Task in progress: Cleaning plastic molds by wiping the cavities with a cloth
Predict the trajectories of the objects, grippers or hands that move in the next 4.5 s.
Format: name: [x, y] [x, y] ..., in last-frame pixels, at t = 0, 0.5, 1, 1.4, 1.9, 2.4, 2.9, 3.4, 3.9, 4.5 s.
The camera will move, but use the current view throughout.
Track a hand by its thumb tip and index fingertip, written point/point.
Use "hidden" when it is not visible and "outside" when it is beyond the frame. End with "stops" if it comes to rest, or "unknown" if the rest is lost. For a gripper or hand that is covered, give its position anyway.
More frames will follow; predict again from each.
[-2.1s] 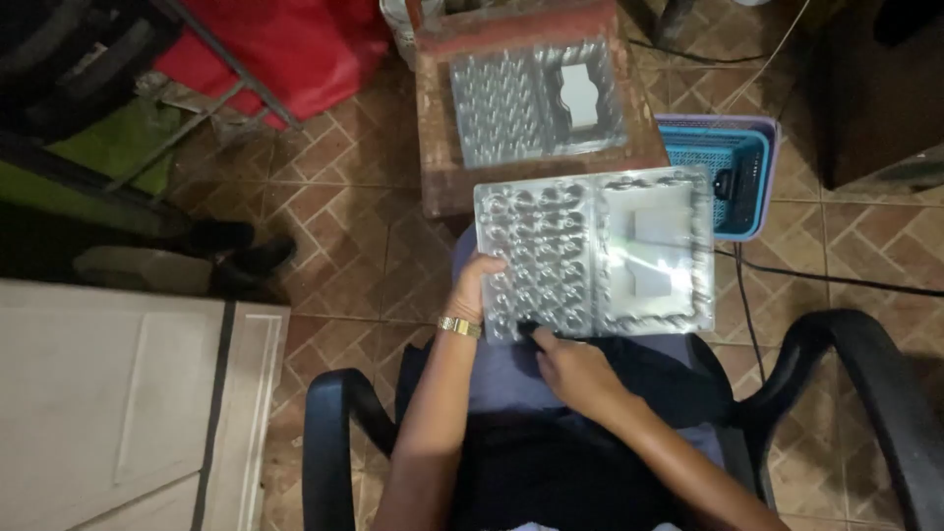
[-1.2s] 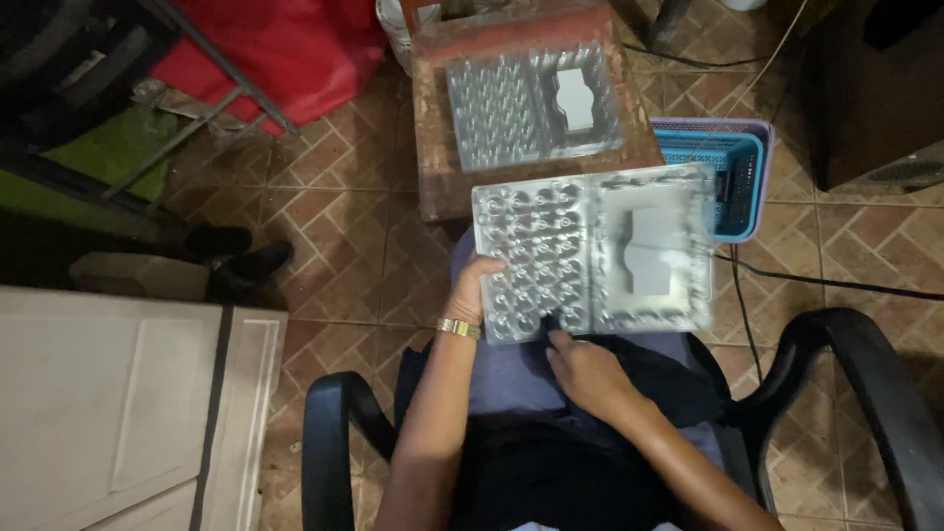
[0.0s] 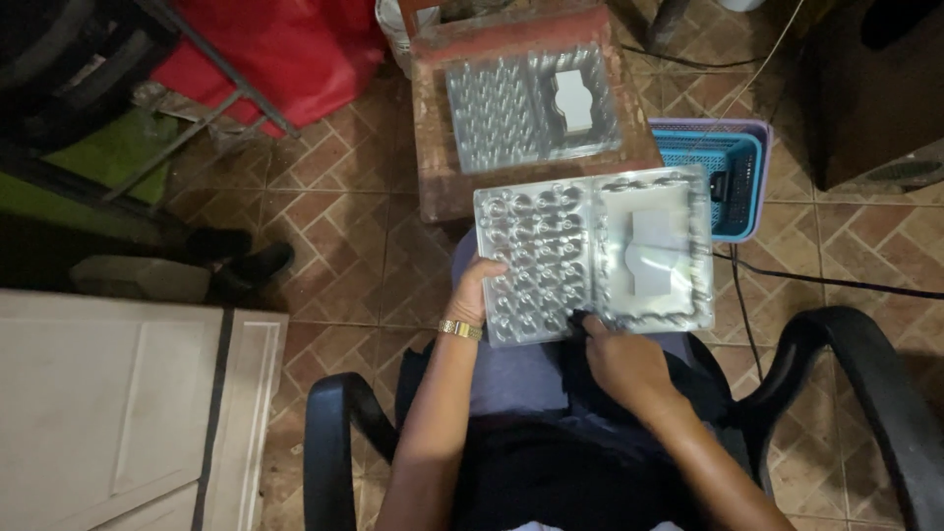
stack of open clear plastic egg trays: [593, 255] [590, 253] [588, 256] [587, 254] [578, 247] [571, 245] [607, 255] [614, 264] [616, 266] [612, 274]
black cloth: [619, 376] [646, 374] [646, 377] [644, 376] [628, 378] [635, 378] [645, 382] [625, 377] [609, 375] [633, 329]
left hand: [507, 268]/[508, 239] [507, 266]/[509, 238] [508, 267]/[507, 241] [502, 264]/[505, 240] [494, 255]/[502, 242] [486, 254]/[488, 252] [516, 254]/[529, 251] [521, 258]/[532, 255] [520, 262]/[525, 258] [536, 260]/[535, 257]
right hand: [590, 341]/[588, 326] [580, 353]/[577, 335] [583, 348]/[579, 334] [584, 354]/[579, 333] [554, 381]/[537, 361] [577, 381]/[560, 359] [597, 371]/[607, 356] [616, 352]/[614, 314] [638, 386]/[620, 353] [599, 251]/[622, 247]

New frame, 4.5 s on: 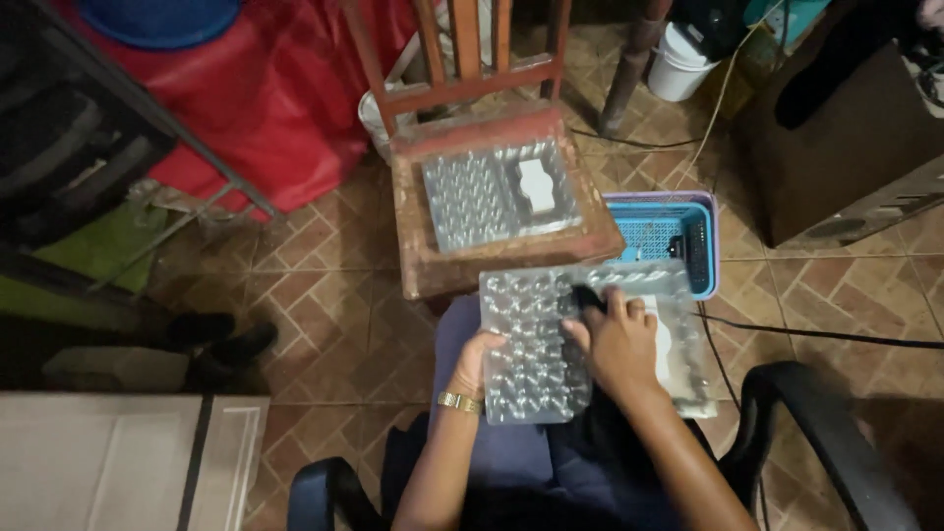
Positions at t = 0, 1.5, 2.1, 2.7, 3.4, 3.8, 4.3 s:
black cloth: [608, 395] [617, 447] [620, 456] [597, 446] [604, 445] [611, 434] [592, 453]
left hand: [512, 334]/[511, 332] [503, 336]/[512, 331] [477, 313]/[514, 307] stops
right hand: [569, 323]/[590, 318] [629, 451]/[614, 432] [528, 460]/[501, 421] [621, 417]/[630, 432] [634, 400]/[632, 400] [640, 412]/[632, 394] [614, 433]/[594, 429]

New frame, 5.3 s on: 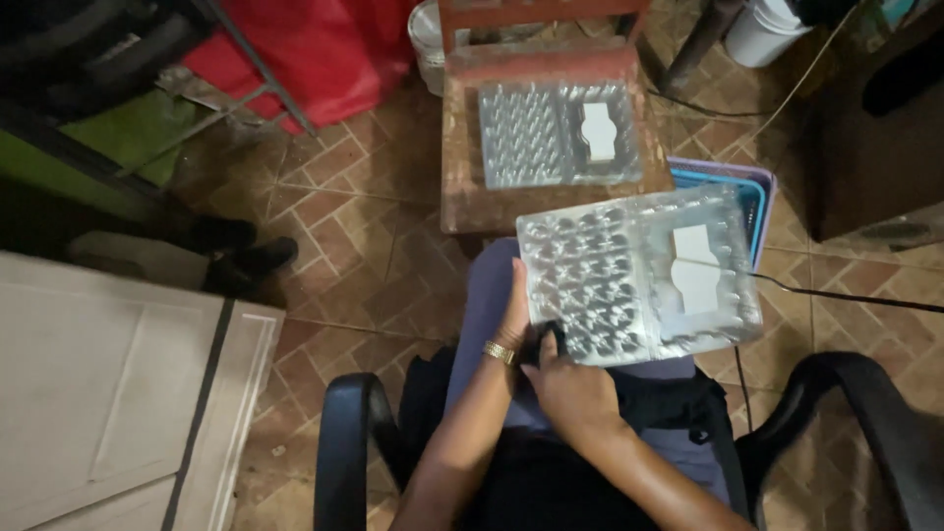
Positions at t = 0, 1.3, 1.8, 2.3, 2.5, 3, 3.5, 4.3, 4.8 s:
stack of open clear plastic egg trays: [639, 277] [648, 271] [648, 271] [650, 269] [640, 274] [654, 279] [651, 284] [618, 286] [625, 283]
black cloth: [637, 395] [650, 394] [649, 387] [651, 386] [642, 390] [641, 399] [648, 403] [652, 426] [654, 422]
left hand: [516, 259]/[568, 259] [521, 249]/[569, 266] [516, 265]/[557, 273] [531, 260]/[565, 260] [528, 266]/[560, 263] [536, 269]/[552, 264] [523, 273]/[541, 271] [481, 283]/[492, 269] [483, 280]/[502, 266]
right hand: [528, 370]/[552, 331] [509, 346]/[527, 301] [496, 333]/[531, 290] [498, 321]/[532, 280] [512, 409]/[529, 358] [532, 411]/[532, 366] [552, 442]/[543, 397] [694, 466]/[679, 420] [695, 458]/[680, 414]

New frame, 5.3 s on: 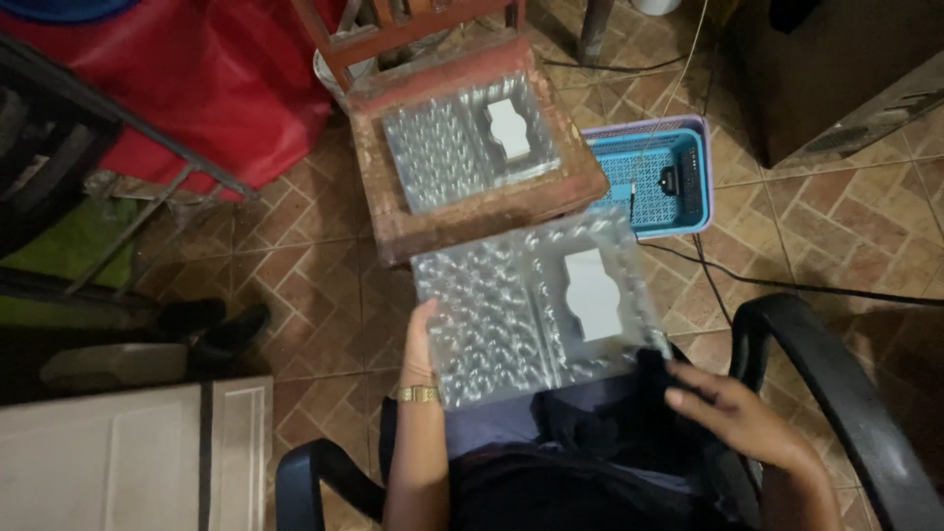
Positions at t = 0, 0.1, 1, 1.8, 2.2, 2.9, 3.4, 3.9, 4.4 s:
stack of open clear plastic egg trays: [537, 310] [538, 314] [522, 343] [493, 381] stops
clear plastic egg tray with yellow label: hidden hidden hidden [477, 341] [477, 339] [474, 342] [484, 329] [515, 282] [515, 301]
black cloth: [627, 410] [650, 403] [656, 387] [588, 397] [580, 397] [585, 411] [580, 418] [597, 385] [595, 338]
left hand: [437, 300]/[456, 294] [435, 299]/[447, 301] [625, 356]/[612, 301] [441, 368]/[417, 307] [445, 365]/[420, 322] [449, 377]/[415, 333] [436, 361]/[413, 300] [492, 309]/[472, 259] [518, 306]/[465, 250]
right hand: [673, 397]/[664, 364] [686, 368]/[684, 343] [661, 361]/[673, 331] [570, 397]/[565, 370] [563, 389]/[563, 360] [520, 375]/[523, 348] [539, 385]/[540, 336] [575, 325]/[572, 292] [600, 279]/[596, 248]

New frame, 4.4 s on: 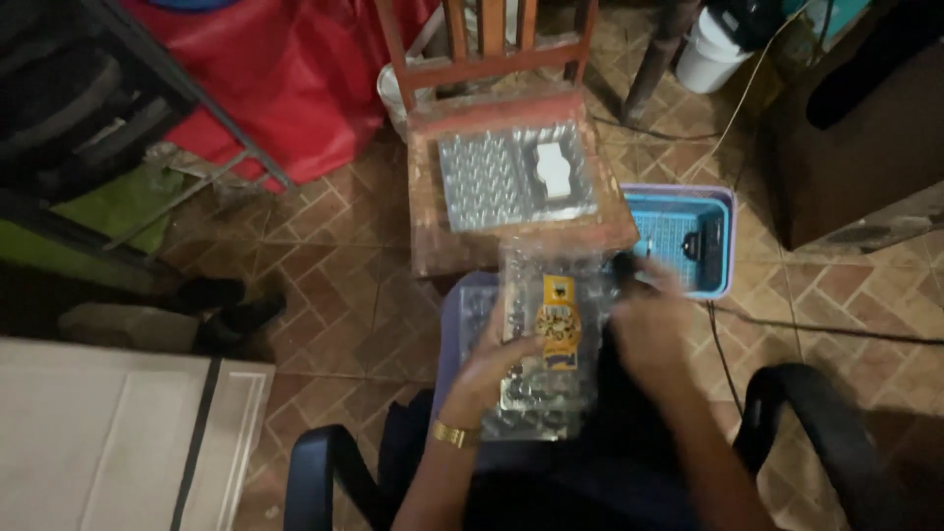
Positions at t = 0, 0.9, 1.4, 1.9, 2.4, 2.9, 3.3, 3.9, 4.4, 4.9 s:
black cloth: [625, 376] [622, 366] [622, 365] [610, 355] [608, 369] [604, 396] [612, 351] [614, 359] stops
left hand: [559, 331]/[511, 272] [518, 312]/[506, 284] [515, 314]/[501, 283] [512, 313]/[499, 286] [518, 319]/[507, 285] [508, 317]/[503, 283] [514, 313]/[502, 284] [512, 315]/[501, 286] [515, 319]/[504, 287] [521, 318]/[511, 288]
right hand: [639, 320]/[638, 292] [557, 353]/[559, 303] [551, 347]/[563, 294] [540, 334]/[545, 288] [536, 367]/[531, 319] [521, 423]/[514, 375] [533, 331]/[534, 286] [533, 345]/[535, 298] [540, 331]/[537, 287] [539, 349]/[534, 304]

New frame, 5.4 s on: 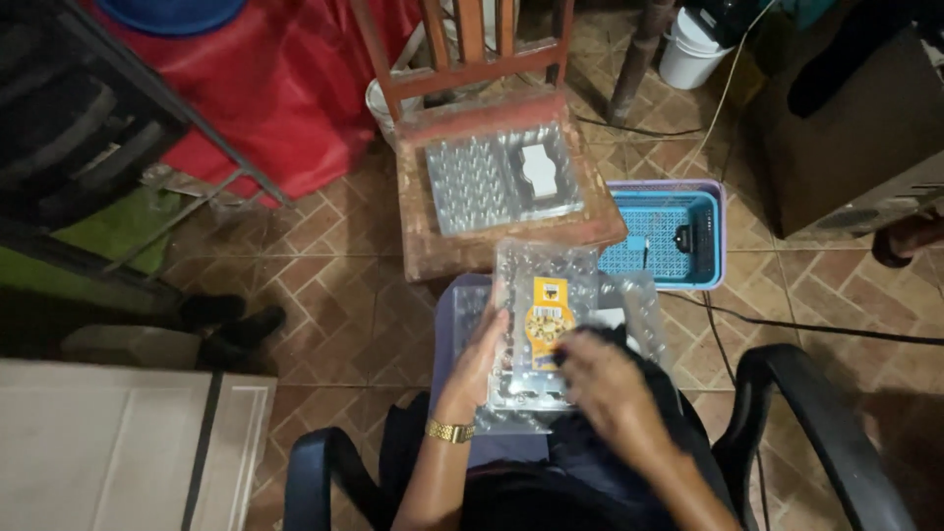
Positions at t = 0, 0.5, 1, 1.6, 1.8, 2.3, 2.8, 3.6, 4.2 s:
clear plastic egg tray with yellow label: [543, 326] [505, 312] [496, 311] [476, 305] [471, 300] [477, 293] [476, 296] [476, 296] [484, 296]
black cloth: [627, 383] [615, 384] [620, 389] [624, 388] [617, 385] [597, 392] [604, 389] [612, 384] [601, 388]
left hand: [503, 310]/[497, 279] [452, 303]/[456, 269] [483, 326]/[436, 275] [469, 325]/[438, 284] [479, 324]/[451, 292] [488, 329]/[465, 297] [491, 333]/[472, 301] [491, 342]/[448, 301] [490, 342]/[457, 298]
right hand: [578, 368]/[570, 339] [627, 351]/[646, 325] [627, 345]/[630, 336] [662, 338]/[656, 333] [656, 332]/[647, 322] [519, 417]/[515, 415] [535, 397]/[535, 415] [543, 378]/[554, 397] [511, 403]/[527, 423]

